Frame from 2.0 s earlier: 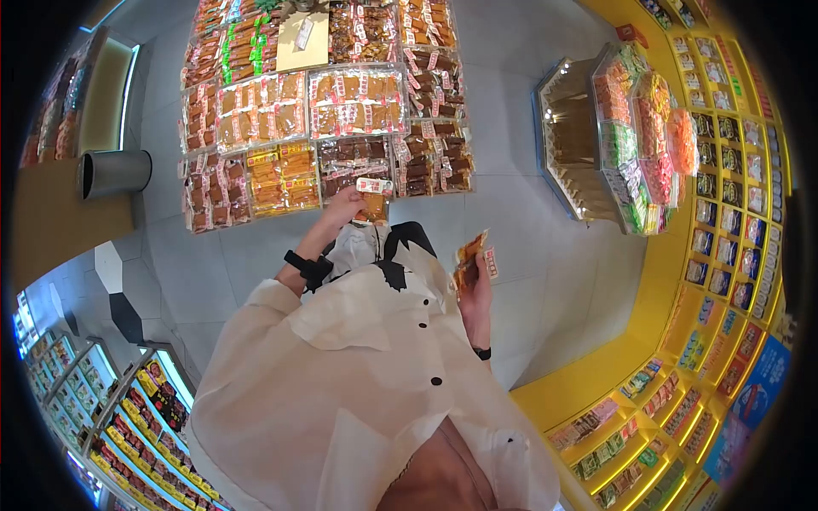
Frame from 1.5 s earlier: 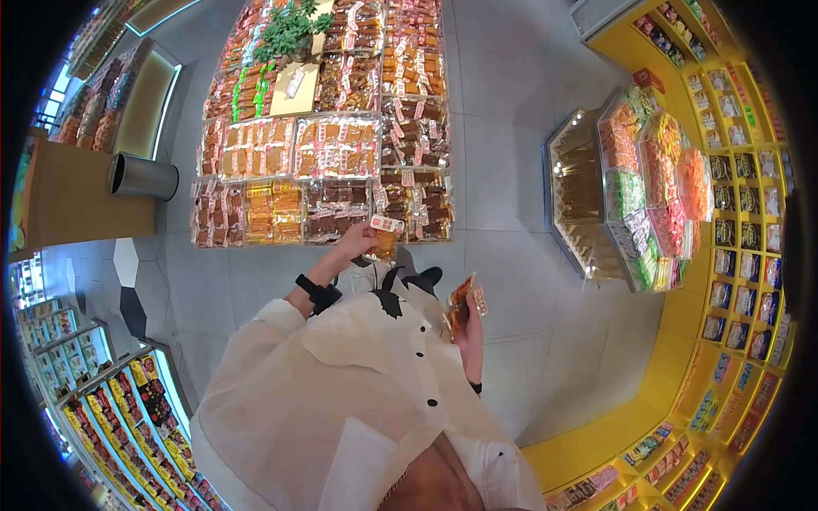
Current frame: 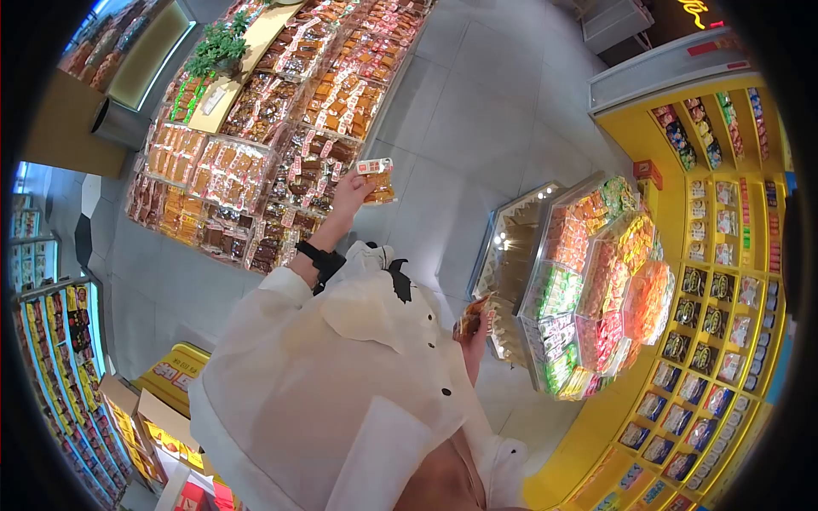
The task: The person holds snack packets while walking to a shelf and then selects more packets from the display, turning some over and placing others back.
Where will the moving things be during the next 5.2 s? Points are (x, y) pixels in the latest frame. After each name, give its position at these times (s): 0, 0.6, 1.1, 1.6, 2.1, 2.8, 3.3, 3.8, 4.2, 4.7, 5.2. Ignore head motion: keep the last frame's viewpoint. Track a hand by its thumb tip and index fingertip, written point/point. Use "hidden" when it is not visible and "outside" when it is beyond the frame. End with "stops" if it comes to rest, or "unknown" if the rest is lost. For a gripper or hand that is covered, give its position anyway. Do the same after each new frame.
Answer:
orange tofu snack packet: (377, 181) (380, 143) (379, 109) (351, 109) (339, 107) (329, 112) (331, 125) (328, 123) hidden hidden hidden
orange tofu snack packet: (470, 314) (502, 178) (527, 107) (507, 81) (472, 46) (456, 29) (459, 35) stops
reddish-brown snack packet with red and white label: (470, 328) (511, 189) (539, 113) (519, 86) (485, 48) (468, 28) (472, 33) stops
left hand: (373, 185)/(371, 178) (381, 149)/(375, 146) (378, 111)/(374, 113) (352, 115)/(349, 114) (341, 104)/(338, 106) (334, 107)/(323, 118) (336, 119)/(329, 127) (333, 117)/(329, 120) (344, 93)/(332, 92) (348, 97)/(341, 90) (358, 82)/(353, 70)
right hand: (485, 314)/(477, 309) (508, 173)/(500, 172) (534, 101)/(529, 105) (513, 72)/(506, 78) (474, 36)/(473, 48) (458, 20)/(460, 26) (461, 28)/(464, 35) stops

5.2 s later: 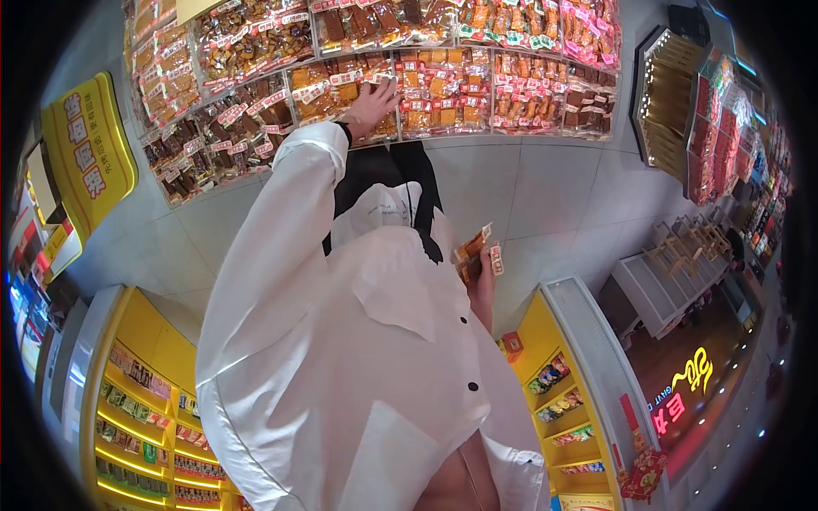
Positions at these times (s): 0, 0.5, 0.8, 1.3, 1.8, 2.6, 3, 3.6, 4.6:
orange tofu snack packet: (474, 244) (472, 242) (470, 242) (466, 242) (465, 244) (470, 221) (447, 191) (411, 190) (343, 136)
reddish-brown snack packet with red and white label: (478, 266) (478, 264) (477, 264) (472, 263) (470, 266) (479, 246) (465, 217) (452, 217) (503, 243)
left hand: (381, 108)/(399, 92) (372, 104)/(387, 80) (375, 107)/(384, 84) (328, 109)/(316, 93) (329, 105)/(320, 88) (343, 149)/(346, 131) (390, 142)/(397, 140) (419, 198)/(434, 184) (352, 141)/(350, 138)
right hand: (485, 251)/(480, 243) (484, 247)/(481, 239) (483, 247)/(481, 239) (478, 249)/(473, 242) (476, 252)/(473, 246) (486, 228)/(483, 218) (469, 200)/(468, 187) (448, 207)/(451, 194) (502, 232)/(500, 221)

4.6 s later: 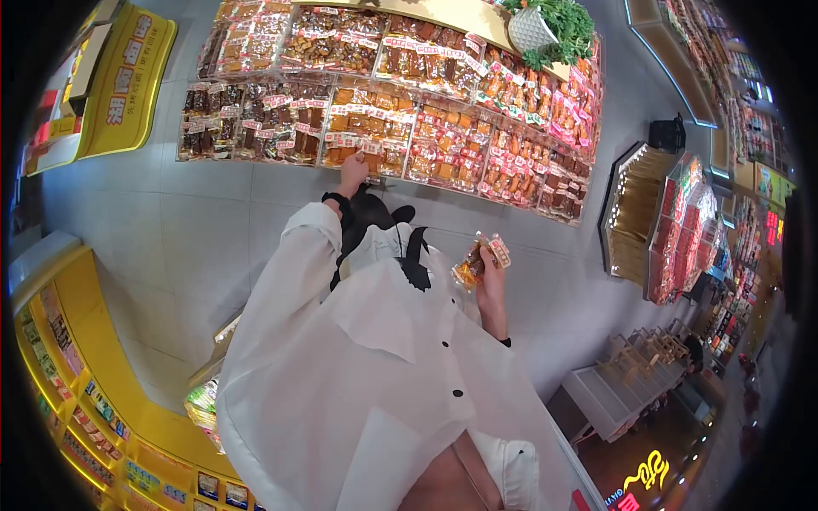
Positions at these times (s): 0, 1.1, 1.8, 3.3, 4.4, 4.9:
orange tofu snack packet: (359, 156) (342, 149) (345, 149) (336, 143) hidden hidden
reddish-brown snack packet with red and white label: (483, 261) (443, 243) (438, 245) (436, 235) (435, 243) (437, 245)
left hand: (365, 162)/(363, 161) (355, 156)/(348, 150) (358, 174)/(360, 166) (350, 149)/(350, 138) (355, 139)/(357, 123) (365, 135)/(364, 123)
right hand: (485, 249)/(483, 241) (447, 231)/(448, 225) (442, 232)/(441, 226) (440, 224)/(440, 220) (441, 231)/(443, 225) (441, 234)/(441, 229)

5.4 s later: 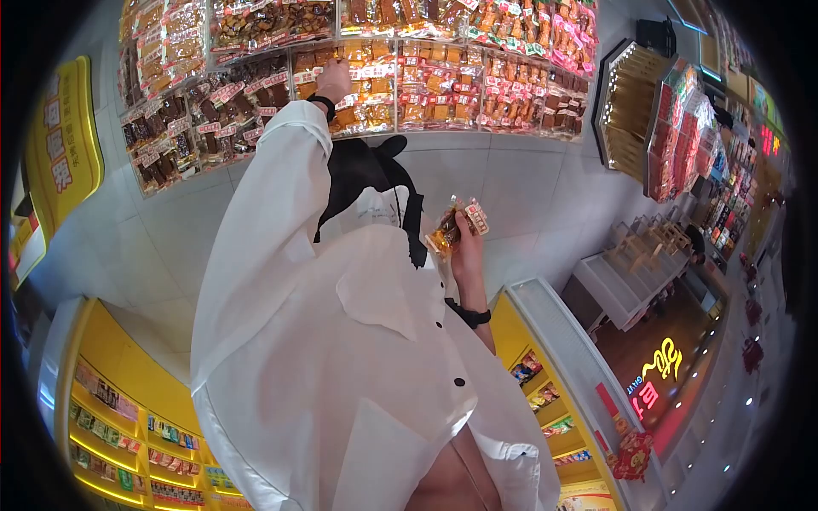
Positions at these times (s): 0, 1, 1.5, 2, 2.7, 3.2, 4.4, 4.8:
reddish-brown snack packet with red and white label: (459, 226) (460, 218) (460, 220) (458, 217) (457, 219) (457, 217) (469, 187) (489, 173)
left hand: (346, 76)/(343, 69) (346, 65)/(346, 64) (339, 68)/(334, 60) (327, 91)/(312, 84) (310, 85)/(313, 83) (321, 91)/(316, 92) (448, 143)/(448, 140) (474, 165)/(476, 137)
right hand: (460, 215)/(461, 205) (463, 207)/(460, 201) (461, 208)/(459, 203) (460, 205)/(458, 198) (460, 207)/(457, 202) (459, 206)/(457, 198) (473, 172)/(469, 161) (494, 158)/(490, 149)

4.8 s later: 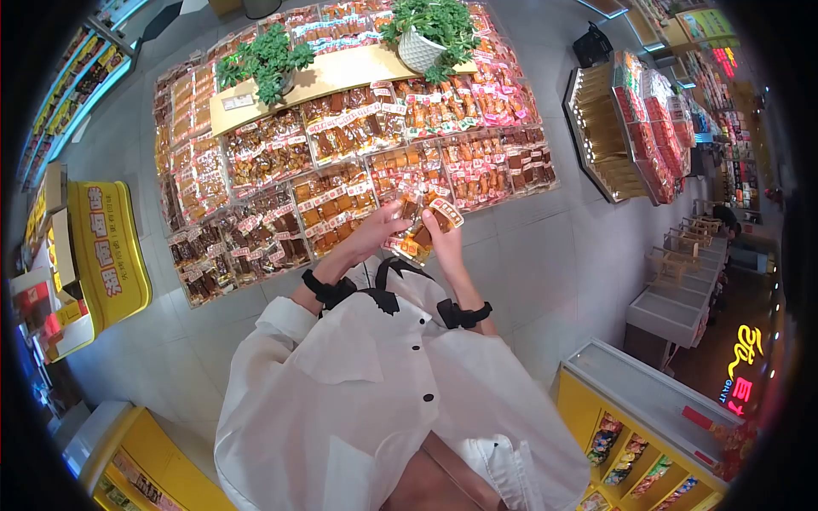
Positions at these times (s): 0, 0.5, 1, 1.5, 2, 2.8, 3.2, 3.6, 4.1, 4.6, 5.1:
reddish-brown snack packet with red and white label: (431, 226) (492, 259) (508, 276) (518, 262) (500, 252) (496, 206) (498, 200) (496, 199) (495, 199) (484, 204) (481, 207)
dark brown snack packet: (408, 211) (440, 233) (463, 263) (494, 251) (427, 230) (466, 226) (462, 228) (455, 230) (453, 233) (456, 232) (454, 245)
narrow orange snack packet: hidden (461, 229) (481, 262) (506, 248) (488, 230) (490, 194) (490, 183) (487, 177) (488, 180) hidden hidden
left hand: (410, 222)/(413, 204) (452, 245)/(451, 221) (475, 277)/(472, 252) (505, 254)/(499, 242) (426, 218)/(431, 215) (461, 215)/(462, 210) (458, 220)/(459, 216) (452, 224)/(453, 219) (448, 227)/(450, 222) (454, 225)/(454, 221) (454, 238)/(451, 234)
right hand: (426, 212)/(426, 208) (493, 247)/(482, 249) (502, 275)/(494, 269) (510, 262)/(508, 259) (493, 241)/(493, 240) (484, 198)/(484, 197) (486, 194)/(485, 193) (487, 183)/(480, 177) (479, 194)/(479, 192) (471, 199)/(472, 197) (470, 201)/(469, 198)

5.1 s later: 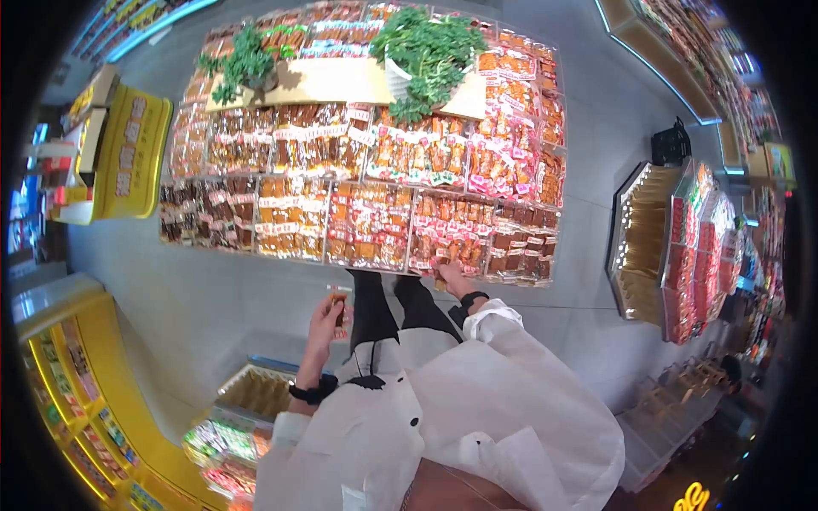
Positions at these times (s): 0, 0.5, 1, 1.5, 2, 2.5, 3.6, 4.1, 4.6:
reddish-brown snack packet with red and white label: (440, 275) (435, 267) (503, 268) (538, 272) (536, 280) (471, 285) (506, 276) (467, 275) (460, 277)
dark brown snack packet: (339, 310) (339, 331) (400, 284) (391, 286) (394, 281) (432, 292) (387, 307) (358, 309) (406, 295)
left hand: (340, 303)/(345, 297) (337, 320)/(346, 312) (401, 280)/(405, 272) (392, 286)/(391, 268) (390, 277)/(386, 262) (446, 312)/(425, 269) (390, 320)/(383, 294) (362, 322)/(352, 298) (407, 306)/(398, 282)
right hand: (429, 264)/(431, 260) (428, 260)/(426, 261) (511, 264)/(501, 254) (540, 281)/(543, 263) (549, 285)/(548, 262) (484, 305)/(490, 265) (506, 290)/(501, 292) (476, 288)/(472, 287) (467, 297)/(460, 291)

